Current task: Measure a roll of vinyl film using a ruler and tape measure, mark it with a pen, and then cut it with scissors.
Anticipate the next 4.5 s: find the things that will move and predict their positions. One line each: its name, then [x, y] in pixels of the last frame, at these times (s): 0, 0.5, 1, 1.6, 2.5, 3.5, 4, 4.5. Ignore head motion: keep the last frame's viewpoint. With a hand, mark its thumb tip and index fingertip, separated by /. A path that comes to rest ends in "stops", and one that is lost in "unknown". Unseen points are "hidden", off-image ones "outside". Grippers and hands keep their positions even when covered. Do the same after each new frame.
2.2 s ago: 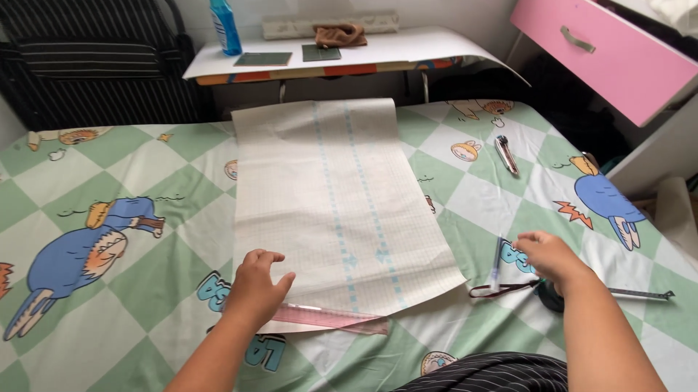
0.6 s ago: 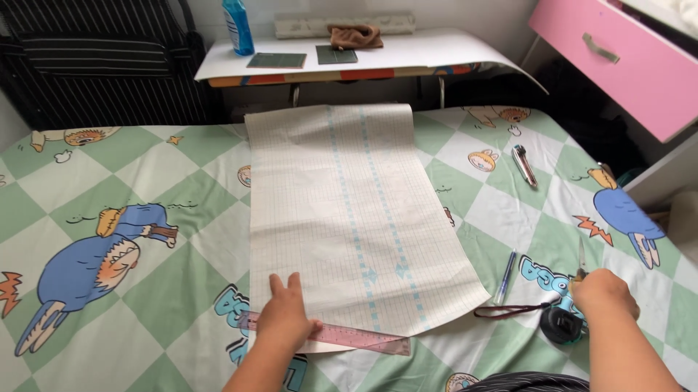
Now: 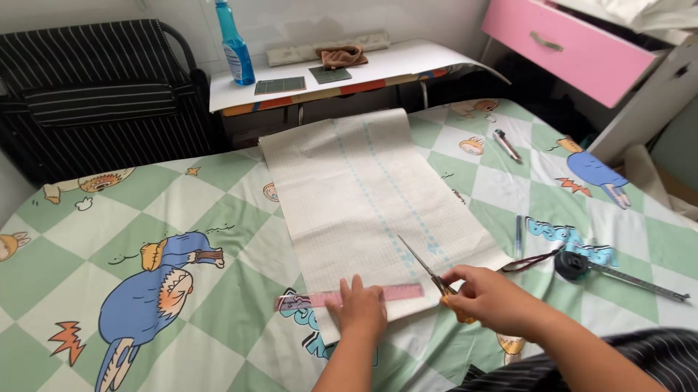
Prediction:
white grid-backed vinyl film sheet: [365, 212] [365, 212] [365, 212] [365, 212] [376, 210] [392, 208] stops
pink transparent ruler: [349, 297] [350, 311] [358, 311] [286, 290] [286, 293] [391, 235] [503, 237] [503, 237]
orange-handled scissors: [438, 282] [457, 302] [449, 301] [450, 318] [444, 328] [455, 298] [462, 324] [438, 316]
left hand: [378, 304]/[378, 296] [376, 328]/[368, 308] [409, 340]/[392, 296] [368, 306]/[349, 301] [404, 304]/[409, 310] [397, 259]/[396, 246] [513, 235]/[486, 226] [367, 315]/[365, 331]
right hand: [446, 298]/[443, 293] [456, 311]/[451, 313] [448, 311]/[444, 314] [446, 331]/[456, 336] [445, 347]/[452, 346] [446, 300]/[451, 314] [456, 294]/[452, 310] [431, 320]/[438, 336]

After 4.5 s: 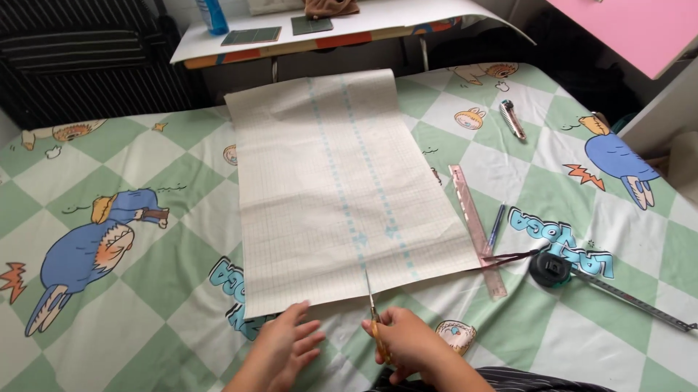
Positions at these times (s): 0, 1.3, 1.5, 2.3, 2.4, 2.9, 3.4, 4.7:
white grid-backed vinyl film sheet: [336, 185] [325, 188] stops
orange-handled scissors: [375, 316] [382, 340] [379, 338] [371, 330] stops
left hand: [300, 305]/[304, 320] [345, 303]/[345, 308] [348, 304]/[350, 310] [347, 303]/[354, 304] [342, 299]/[352, 301] [334, 295]/[353, 296] stops
right hand: [364, 320]/[373, 337] [377, 350]/[395, 375] [371, 352]/[379, 369] [362, 348]/[367, 358] [362, 347]/[366, 356] [361, 345]/[366, 356] [360, 341]/[366, 354] [363, 343]/[372, 355]

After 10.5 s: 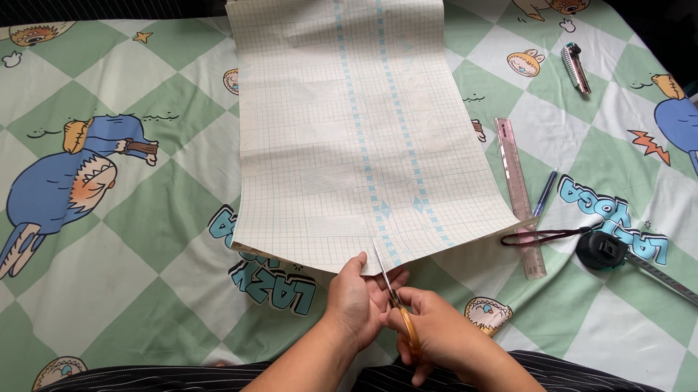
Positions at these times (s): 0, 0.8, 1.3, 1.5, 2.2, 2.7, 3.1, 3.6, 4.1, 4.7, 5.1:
left hand: [358, 259]/[385, 257] [359, 259]/[386, 258] [358, 259]/[387, 258] [358, 259]/[388, 257] [348, 256]/[379, 251] [349, 256]/[381, 252] [351, 259]/[380, 255] [350, 260]/[380, 256] [350, 259]/[381, 258] [352, 257]/[384, 256] [345, 253]/[376, 249]

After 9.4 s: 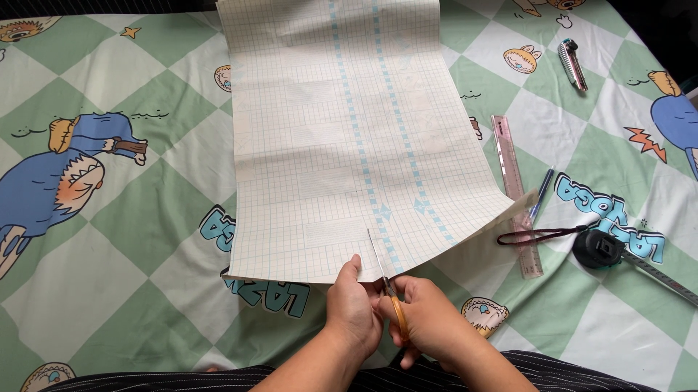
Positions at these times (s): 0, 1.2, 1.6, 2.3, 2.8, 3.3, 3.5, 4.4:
left hand: [349, 262]/[378, 258] [347, 262]/[377, 261] [346, 262]/[382, 287] [340, 268]/[345, 254] [348, 264]/[349, 266] [345, 268]/[348, 274] stops

